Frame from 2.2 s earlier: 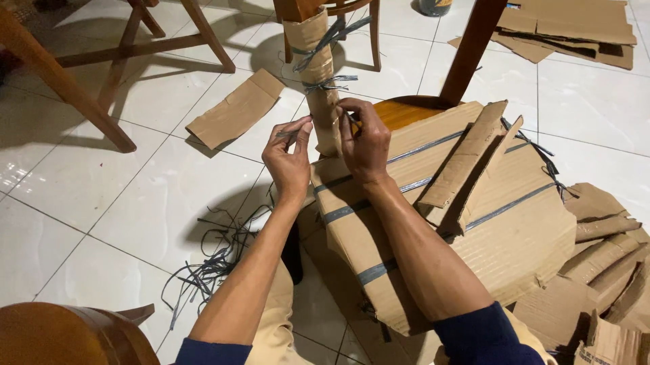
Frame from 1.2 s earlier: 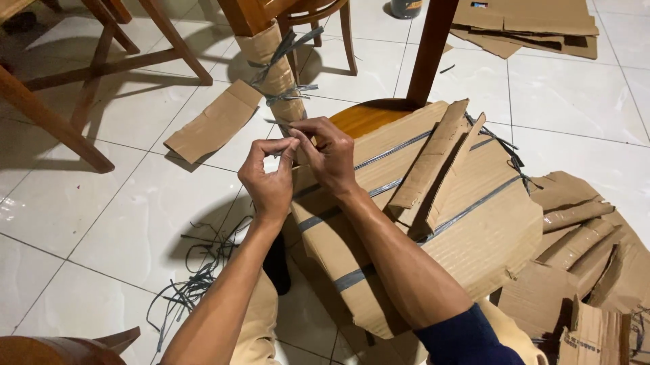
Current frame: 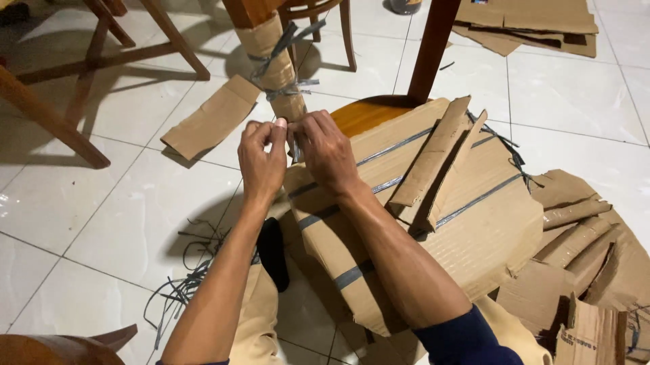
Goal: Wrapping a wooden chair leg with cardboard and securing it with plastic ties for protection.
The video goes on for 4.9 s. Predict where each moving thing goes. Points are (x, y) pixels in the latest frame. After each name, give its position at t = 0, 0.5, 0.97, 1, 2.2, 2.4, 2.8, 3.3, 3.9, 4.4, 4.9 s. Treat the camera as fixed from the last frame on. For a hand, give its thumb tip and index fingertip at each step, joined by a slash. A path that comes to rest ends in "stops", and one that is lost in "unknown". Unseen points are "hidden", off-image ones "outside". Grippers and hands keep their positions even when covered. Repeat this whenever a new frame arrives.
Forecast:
gray plastic tie: (290, 128) (285, 121) (298, 114) (297, 114) (296, 123) (295, 126) (294, 123) (296, 116) (301, 110) (295, 116) (293, 116)
left hand: (283, 123)/(283, 143) (278, 118)/(280, 121) (257, 120)/(270, 124) (257, 122)/(272, 127) (255, 124)/(267, 134) (262, 125)/(274, 138) (296, 132)/(299, 138) (302, 123)/(292, 97) (296, 125)/(297, 115) (294, 119)/(290, 117) (286, 119)/(287, 113)
right hand: (294, 123)/(295, 131) (296, 122)/(292, 121) (329, 105)/(317, 110) (328, 105)/(317, 110) (309, 120)/(304, 119) (305, 124)/(301, 120) (297, 122)/(292, 115) (300, 122)/(296, 124) (308, 109)/(305, 118) (298, 108)/(299, 108) (297, 120)/(296, 116)

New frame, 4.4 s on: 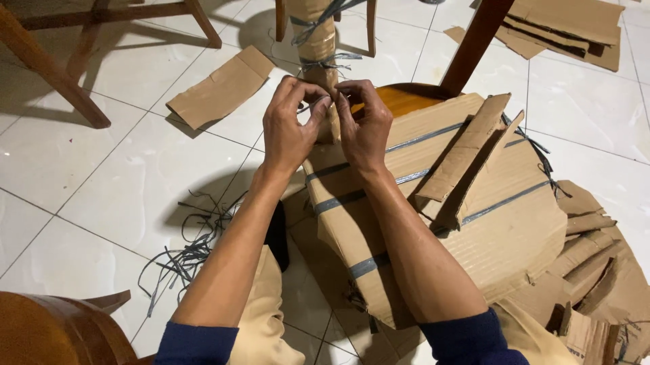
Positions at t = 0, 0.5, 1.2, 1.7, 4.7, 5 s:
gray plastic tie: (330, 96) (327, 95) (330, 95) (329, 90) (343, 89) (343, 89)
left hand: (328, 99)/(324, 96) (319, 98)/(322, 92) (334, 107)/(330, 101) (326, 112)/(330, 102) outside (194, 350)/(171, 292)
right hand: (335, 88)/(335, 88) (330, 101)/(330, 96) (340, 102)/(334, 100) (325, 96)/(332, 93) (368, 93)/(367, 90) (348, 121)/(347, 112)

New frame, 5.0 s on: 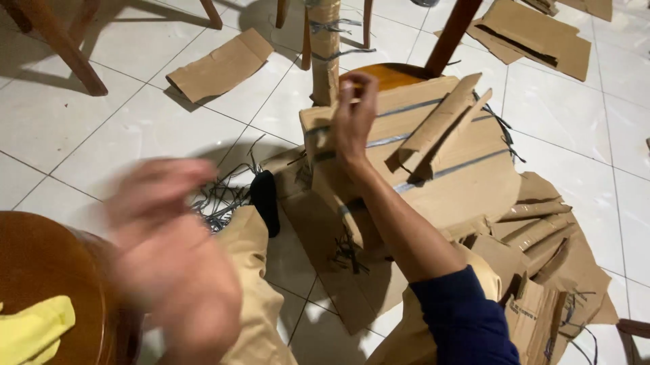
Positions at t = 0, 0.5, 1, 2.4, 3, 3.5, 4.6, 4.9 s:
gray plastic tie: hidden hidden (258, 163) (278, 70) (359, 149) (325, 77) (312, 84) (312, 81)
left hand: (225, 227)/(210, 176) (310, 89)/(305, 94) (263, 191)/(260, 187) (279, 102)/(272, 85) (333, 149)/(331, 148) (314, 83)/(315, 76) (309, 93)/(308, 89) (299, 103)/(298, 97)
right hand: (345, 86)/(345, 78) (337, 175)/(332, 166) (334, 170)/(334, 165) (337, 139)/(328, 133) (378, 117)/(371, 117) (360, 75)/(359, 69) (349, 91)/(340, 68) (346, 93)/(337, 79)

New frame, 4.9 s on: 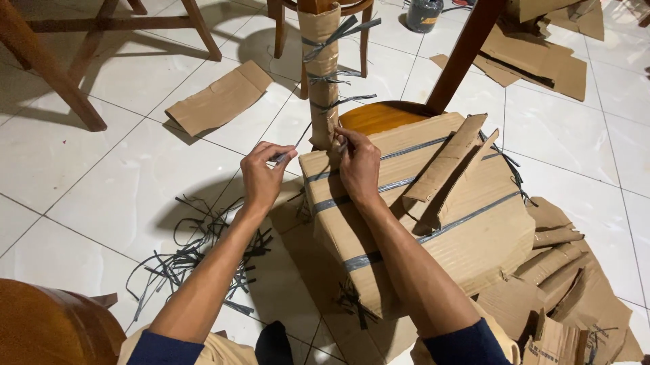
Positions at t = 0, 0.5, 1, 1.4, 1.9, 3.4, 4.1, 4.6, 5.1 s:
gray plastic tie: (307, 132) (311, 148) (316, 151) (310, 149) (309, 151) (324, 132) (323, 131) (323, 140) (330, 137)
left hand: (295, 153)/(294, 148) (310, 160)/(310, 155) (322, 158)/(326, 153) (297, 144)/(312, 136) (305, 157)/(304, 152) (299, 130)/(299, 134) (297, 131)/(296, 133) (304, 135)/(308, 140) (332, 146)/(332, 149)
right hand: (341, 142)/(332, 129) (330, 140)/(322, 132) (317, 152)/(308, 141) (316, 153)/(310, 147) (319, 158)/(316, 145) (354, 119)/(350, 131) (334, 126)/(333, 125) (330, 127)/(328, 128) (327, 129)/(333, 126)

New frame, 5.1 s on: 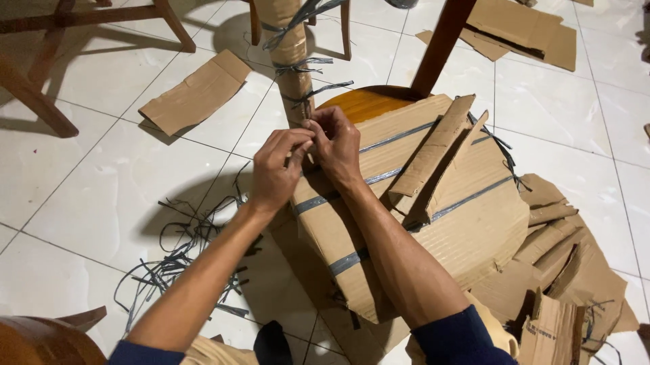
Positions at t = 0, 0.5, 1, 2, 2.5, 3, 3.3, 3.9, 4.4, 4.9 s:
gray plastic tie: (309, 130) (307, 128) (300, 124) (296, 134) (295, 134) (294, 137) (304, 125) (311, 119) (305, 124) (304, 124)
left hand: (310, 140)/(310, 142) (304, 127)/(307, 130) (302, 124)/(300, 118) (278, 121)/(284, 120) (297, 137)/(300, 123) (297, 131)/(297, 126) (299, 127)/(297, 124) (301, 121)/(312, 112) (299, 123)/(301, 113) (301, 123)/(301, 113)
right hand: (305, 121)/(311, 118) (304, 124)/(302, 121) (308, 126)/(301, 121) (309, 119)/(302, 124) (302, 124)/(302, 128) (298, 134)/(305, 129) (307, 129)/(311, 121) (312, 123)/(311, 121) (309, 126)/(311, 122) (307, 127)/(310, 124)

